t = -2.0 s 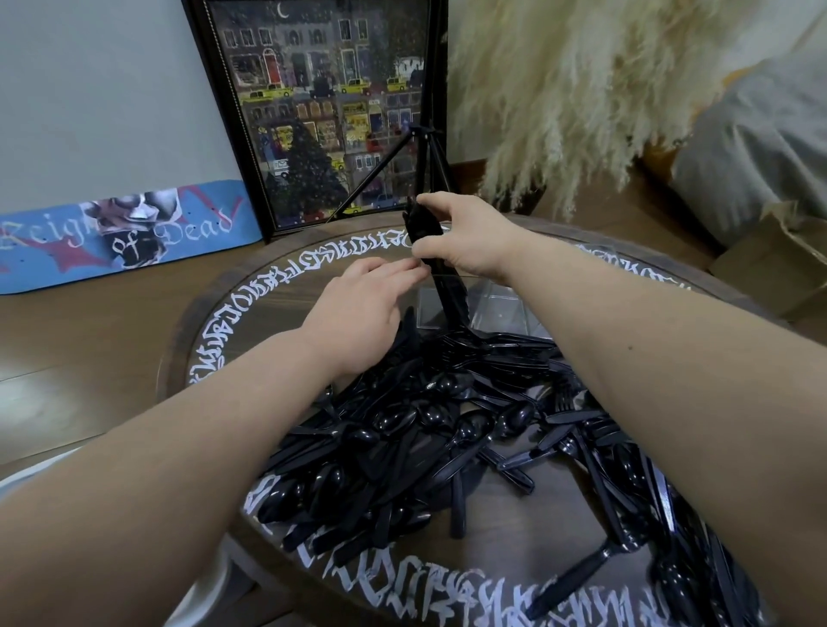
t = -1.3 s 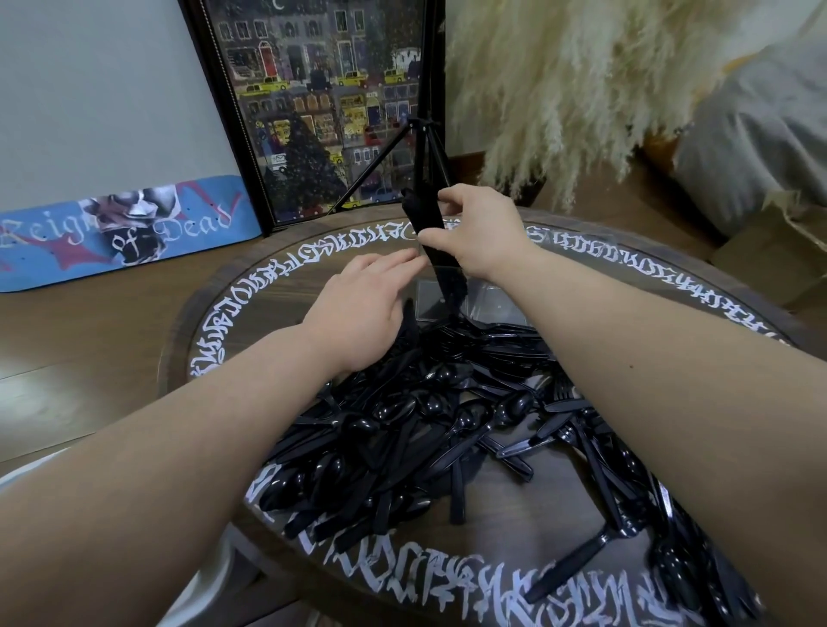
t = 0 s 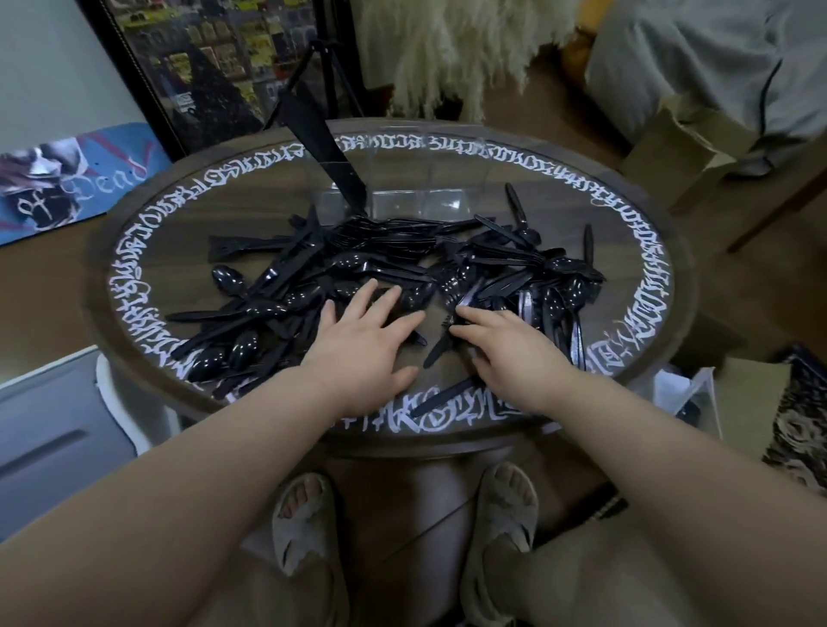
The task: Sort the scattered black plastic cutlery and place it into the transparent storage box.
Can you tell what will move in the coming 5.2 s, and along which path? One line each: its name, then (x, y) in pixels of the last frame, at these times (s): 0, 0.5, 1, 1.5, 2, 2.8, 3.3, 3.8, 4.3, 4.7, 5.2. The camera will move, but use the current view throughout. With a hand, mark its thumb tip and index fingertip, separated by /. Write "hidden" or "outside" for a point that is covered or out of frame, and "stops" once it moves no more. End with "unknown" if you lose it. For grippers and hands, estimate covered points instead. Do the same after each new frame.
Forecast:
bunch of black plastic knives: hidden hidden hidden hidden hidden hidden hidden (411, 303) (419, 298) (427, 292) (449, 268)
left hand: (420, 363)/(422, 303) (459, 362)/(464, 316) (422, 334)/(414, 298) (407, 312)/(405, 297) (413, 306)/(408, 296) (387, 303)/(394, 283) (388, 317)/(388, 282) (391, 284)/(395, 262) (400, 282)/(409, 265) (387, 279)/(394, 269) (394, 277)/(395, 261)
right hand: (473, 351)/(445, 318) (513, 338)/(492, 309) (453, 311)/(437, 279) (465, 303)/(460, 284) (451, 307)/(458, 297) (441, 296)/(427, 264) (421, 302)/(424, 287) (427, 302)/(435, 292) (435, 297)/(439, 290) (446, 286)/(445, 279) (490, 279)/(491, 276)

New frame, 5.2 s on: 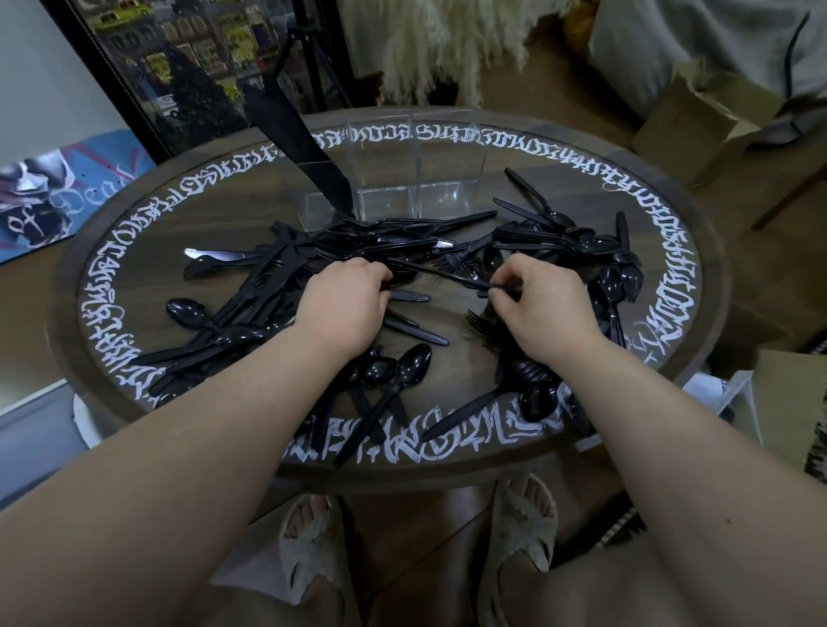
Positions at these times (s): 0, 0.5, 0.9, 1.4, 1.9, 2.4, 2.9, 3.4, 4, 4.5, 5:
bunch of black plastic knives: (446, 274) (458, 265) (451, 248) (434, 259) (435, 260) (435, 262) (435, 266) (415, 289) (374, 271) (353, 257) (333, 158)
left hand: (386, 286)/(387, 267) (401, 285)/(404, 279) (380, 240)/(396, 226) (368, 289)/(375, 263) (386, 291)/(392, 276) (398, 289)/(394, 273) (401, 283)/(404, 277) (394, 274)/(407, 267) (324, 278)/(338, 260) (308, 264)/(332, 238) (272, 186)/(299, 172)
right hand: (492, 284)/(493, 280) (498, 279)/(493, 272) (490, 269)/(484, 258) (478, 276)/(470, 266) (483, 277)/(475, 266) (478, 279)/(470, 269) (476, 281)/(464, 268) (435, 291)/(420, 279) (415, 264)/(409, 247) (390, 254)/(379, 234) (353, 156)/(346, 141)

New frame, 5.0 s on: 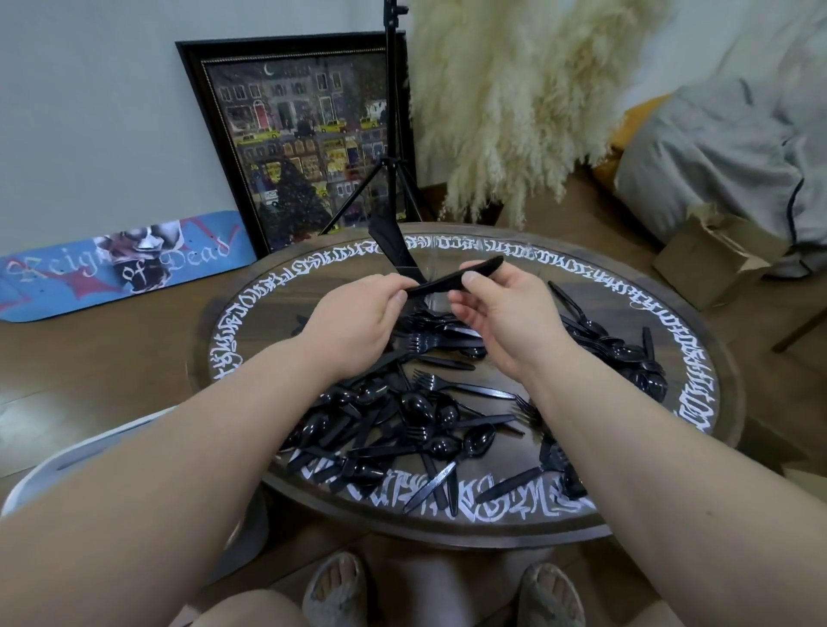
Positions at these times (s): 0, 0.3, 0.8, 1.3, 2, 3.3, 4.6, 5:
bunch of black plastic knives: (450, 279) (451, 200) (393, 253) (391, 260) hidden hidden hidden hidden
bunch of black plastic knives: hidden hidden hidden hidden (394, 452) (421, 449) (424, 442) (477, 427)
left hand: (401, 290)/(414, 280) (366, 265)/(380, 238) (363, 288)/(387, 259) (377, 338)/(385, 299) (362, 480)/(362, 427) (396, 446)/(407, 429) (384, 430)/(393, 408) (446, 428)/(452, 409)
right hand: (461, 278)/(460, 269) (473, 183)/(465, 182) (398, 240)/(390, 235) (426, 295)/(421, 283) (431, 450)/(420, 439) (439, 450)/(436, 422) (463, 436)/(459, 434) (515, 424)/(514, 421)

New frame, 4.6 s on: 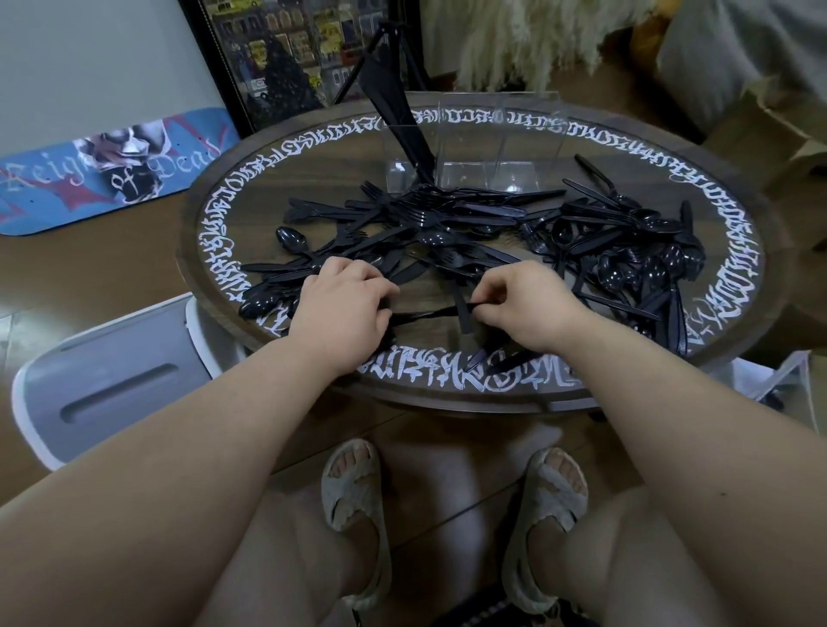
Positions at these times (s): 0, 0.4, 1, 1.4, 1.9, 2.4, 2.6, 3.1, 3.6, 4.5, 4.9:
bunch of black plastic knives: (433, 313) (491, 291) (488, 293) (480, 291) (449, 294) (331, 265) (362, 281) (359, 271) (355, 258) (392, 249) (403, 245)
black plastic knife: hidden hidden hidden hidden hidden hidden hidden (386, 316) (404, 305) (442, 266) (451, 268)
left hand: (390, 301)/(398, 282) (457, 293)/(463, 278) (459, 301)/(464, 293) (431, 281)/(439, 265) (413, 300)/(414, 303) (312, 281)/(306, 279) (365, 309)/(337, 302) (342, 305)/(336, 309) (345, 291)/(339, 292) (381, 280)/(386, 282) (393, 267)/(395, 279)
right hand: (475, 305)/(471, 304) (534, 287)/(533, 281) (517, 290)/(508, 270) (542, 290)/(528, 294) (479, 288)/(478, 280) (406, 292)/(400, 270) (399, 297)/(405, 286) (422, 298)/(425, 295) (453, 290)/(445, 291) (495, 255)/(488, 250) (503, 251)/(495, 241)

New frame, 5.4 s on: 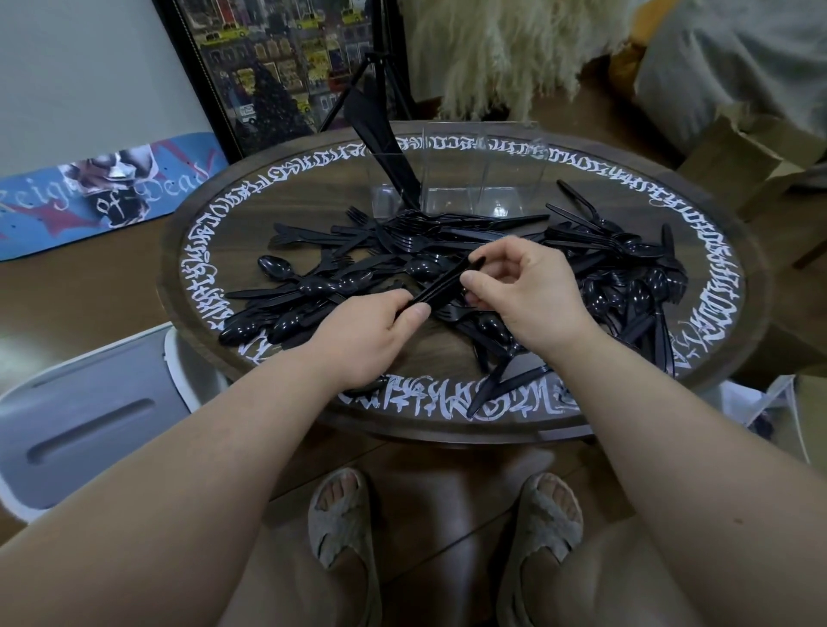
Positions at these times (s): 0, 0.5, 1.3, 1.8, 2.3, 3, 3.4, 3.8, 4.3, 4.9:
bunch of black plastic knives: (439, 287) (446, 279) (456, 187) (415, 89) (378, 138) (377, 139) hidden hidden hidden hidden
black plastic knife: (443, 288) (446, 279) (456, 187) (415, 89) (378, 138) (377, 139) hidden hidden hidden hidden
black plastic knife: hidden hidden hidden hidden hidden hidden hidden (310, 234) (319, 230) (343, 235)
left hand: (426, 301)/(415, 328) (407, 290)/(406, 278) (382, 220)/(387, 182) (350, 169)/(371, 142) (342, 187)/(365, 147) (320, 280)/(318, 252) (314, 299)/(301, 264) (311, 283)/(299, 264) (299, 276)/(284, 248) (300, 286)/(286, 270)
right hand: (464, 275)/(469, 257) (488, 255)/(485, 228) (497, 176)/(488, 159) (425, 42)/(403, 31) (379, 127)/(377, 116) (411, 254)/(402, 240) (350, 246)/(349, 221) (338, 243)/(340, 246) (333, 240)/(339, 230) (367, 250)/(364, 246)

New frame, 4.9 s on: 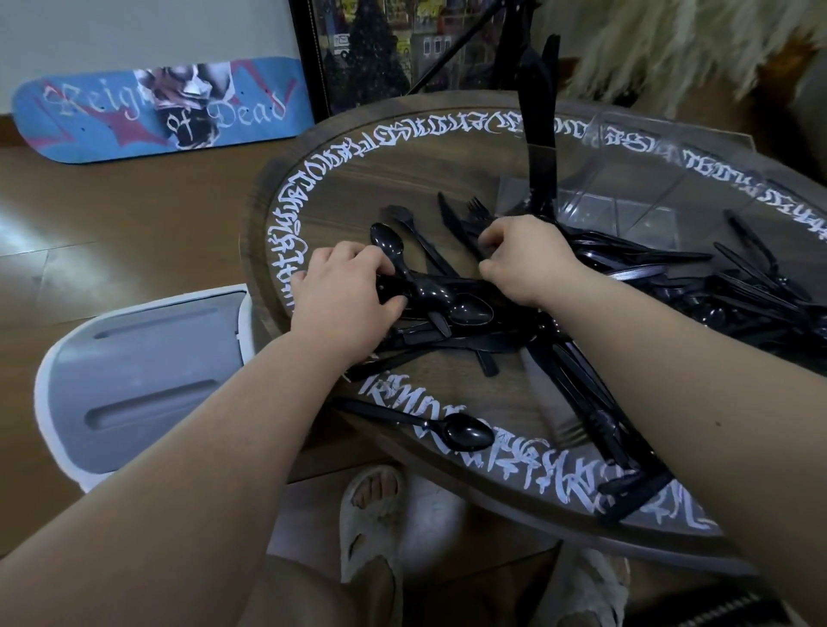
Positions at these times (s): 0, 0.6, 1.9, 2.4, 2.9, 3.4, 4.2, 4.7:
black plastic knife: (465, 235) (433, 251) (438, 204) (532, 182) (528, 216) (498, 230) (469, 247) (475, 244)
left hand: (404, 290)/(389, 265) (385, 294)/(402, 279) (369, 276)/(372, 272) (423, 277)/(434, 259) (430, 277)/(437, 262) (436, 270)/(447, 263) (428, 271)/(417, 244) (435, 276)/(417, 240)
right hand: (488, 260)/(481, 251) (448, 265)/(451, 282) (449, 254)/(455, 252) (510, 225)/(516, 217) (521, 250)/(526, 253) (485, 268)/(509, 264) (477, 282)/(498, 285) (492, 284)/(502, 283)

